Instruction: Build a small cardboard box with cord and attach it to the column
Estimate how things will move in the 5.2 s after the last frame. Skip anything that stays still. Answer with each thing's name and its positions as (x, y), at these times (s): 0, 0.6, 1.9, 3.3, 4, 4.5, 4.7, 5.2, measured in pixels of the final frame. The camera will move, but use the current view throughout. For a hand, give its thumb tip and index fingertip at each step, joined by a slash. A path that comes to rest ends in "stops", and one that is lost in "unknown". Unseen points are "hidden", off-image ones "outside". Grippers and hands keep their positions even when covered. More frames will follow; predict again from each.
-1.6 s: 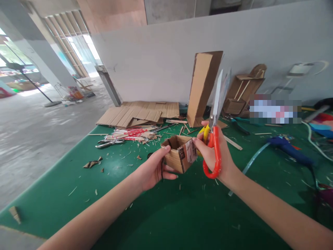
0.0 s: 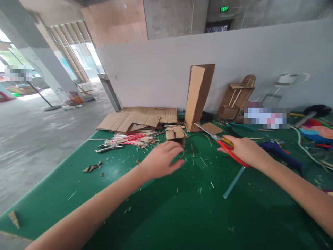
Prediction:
small cardboard box: (175, 135) (175, 135) (175, 135) (198, 150) (199, 157) (193, 145) (195, 144) (196, 149)
black cord: (156, 160) (155, 160) hidden (163, 163) (166, 165) (165, 165) (166, 166) (168, 166)
left hand: (183, 160)/(185, 149) (221, 175)/(213, 154) unknown
right hand: (218, 148)/(221, 139) (220, 144)/(215, 138) (219, 158)/(214, 156) (208, 149)/(203, 139) (208, 148)/(203, 139) (209, 146)/(209, 149) (206, 148)/(204, 149) (203, 151)/(203, 155)

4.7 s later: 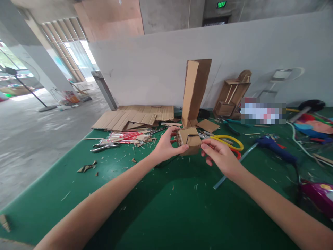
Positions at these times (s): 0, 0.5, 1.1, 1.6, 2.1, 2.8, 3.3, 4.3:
small cardboard box: (189, 141) (190, 146) (182, 142) (182, 142) (182, 142) (182, 142) (182, 142) (181, 146)
black cord: (159, 163) (162, 164) (153, 161) stops
flat cardboard square: (209, 126) (209, 126) (209, 126) (209, 126) (209, 126) (209, 126) (208, 123) (201, 112)
left hand: (189, 146)/(181, 131) (189, 154)/(182, 130) (157, 133)/(164, 122) (154, 133)/(154, 134) (146, 129)/(147, 129) (140, 124)/(151, 117) (181, 157)/(178, 126) (180, 157)/(186, 136)
right hand: (200, 144)/(199, 146) (197, 148)/(198, 152) (207, 150)/(207, 148) (215, 143)/(211, 139) (216, 145)/(211, 140) (213, 144)/(209, 146) (215, 128)/(215, 127) (216, 120)/(217, 116)

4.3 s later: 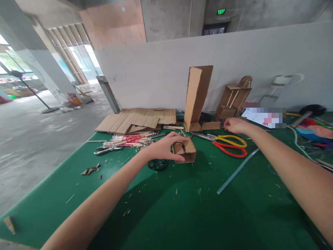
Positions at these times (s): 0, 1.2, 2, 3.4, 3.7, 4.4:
small cardboard box: (185, 150) (187, 152) (188, 153) (190, 154) (189, 153) (191, 157)
left hand: (184, 161)/(189, 140) (184, 159)/(190, 141) (190, 158)/(191, 140) (196, 167)/(193, 146) (195, 165)/(193, 145) (183, 155)/(190, 146)
right hand: (218, 124)/(219, 120) (195, 111)/(196, 126) (193, 115)/(194, 130) (202, 116)/(204, 134) (197, 119)/(201, 135) (192, 123)/(198, 136)

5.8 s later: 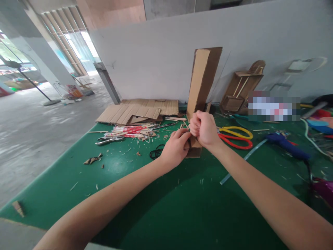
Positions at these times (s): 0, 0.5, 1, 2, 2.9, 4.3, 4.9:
left hand: (184, 145)/(193, 137) (178, 148)/(185, 136) (177, 138)/(175, 139) (163, 133)/(164, 136) (172, 129)/(163, 137) (189, 151)/(190, 131) (188, 151)/(191, 137)

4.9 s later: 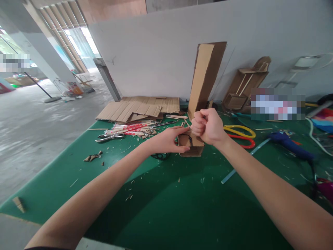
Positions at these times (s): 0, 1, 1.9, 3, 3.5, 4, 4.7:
small cardboard box: (191, 144) (192, 145) (191, 143) (188, 146) (190, 143) (187, 153) (187, 156)
left hand: (190, 149)/(193, 135) (190, 149)/(197, 134) (191, 152)/(191, 127) (179, 126)/(166, 125) (186, 147)/(190, 128) (183, 139)/(186, 140) (182, 144)/(188, 137)
right hand: (197, 111)/(207, 122) (196, 113)/(203, 123) (203, 108)/(194, 113) (184, 125)/(185, 128) (227, 112)/(234, 120) (205, 125)/(206, 126) (188, 134)/(187, 134)

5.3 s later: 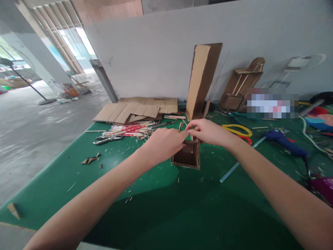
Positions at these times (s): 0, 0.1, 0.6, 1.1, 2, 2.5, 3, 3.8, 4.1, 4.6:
small cardboard box: (186, 154) (186, 154) (187, 155) (188, 154) (185, 143) (183, 141) (183, 141) (180, 141) (179, 139) (181, 138)
short wooden stick: (192, 144) (191, 144) (192, 145) (192, 145) (190, 128) hidden hidden (186, 125) (184, 121) (181, 115)
left hand: (182, 143)/(182, 139) (181, 142)/(181, 139) (184, 147)/(181, 142) (184, 144)/(181, 140) (182, 138)/(180, 130) (182, 143)/(178, 131) (181, 142)/(183, 124) (175, 131)/(173, 131) (175, 131)/(170, 126) (174, 134)/(170, 128)
right hand: (188, 133)/(186, 134) (188, 133)/(186, 134) (187, 133)/(185, 134) (187, 132)/(185, 135) (189, 120)/(185, 121) (185, 125)/(180, 122) (186, 125)/(180, 121) (182, 125)/(181, 112) (179, 135)/(177, 117) (181, 132)/(177, 127)

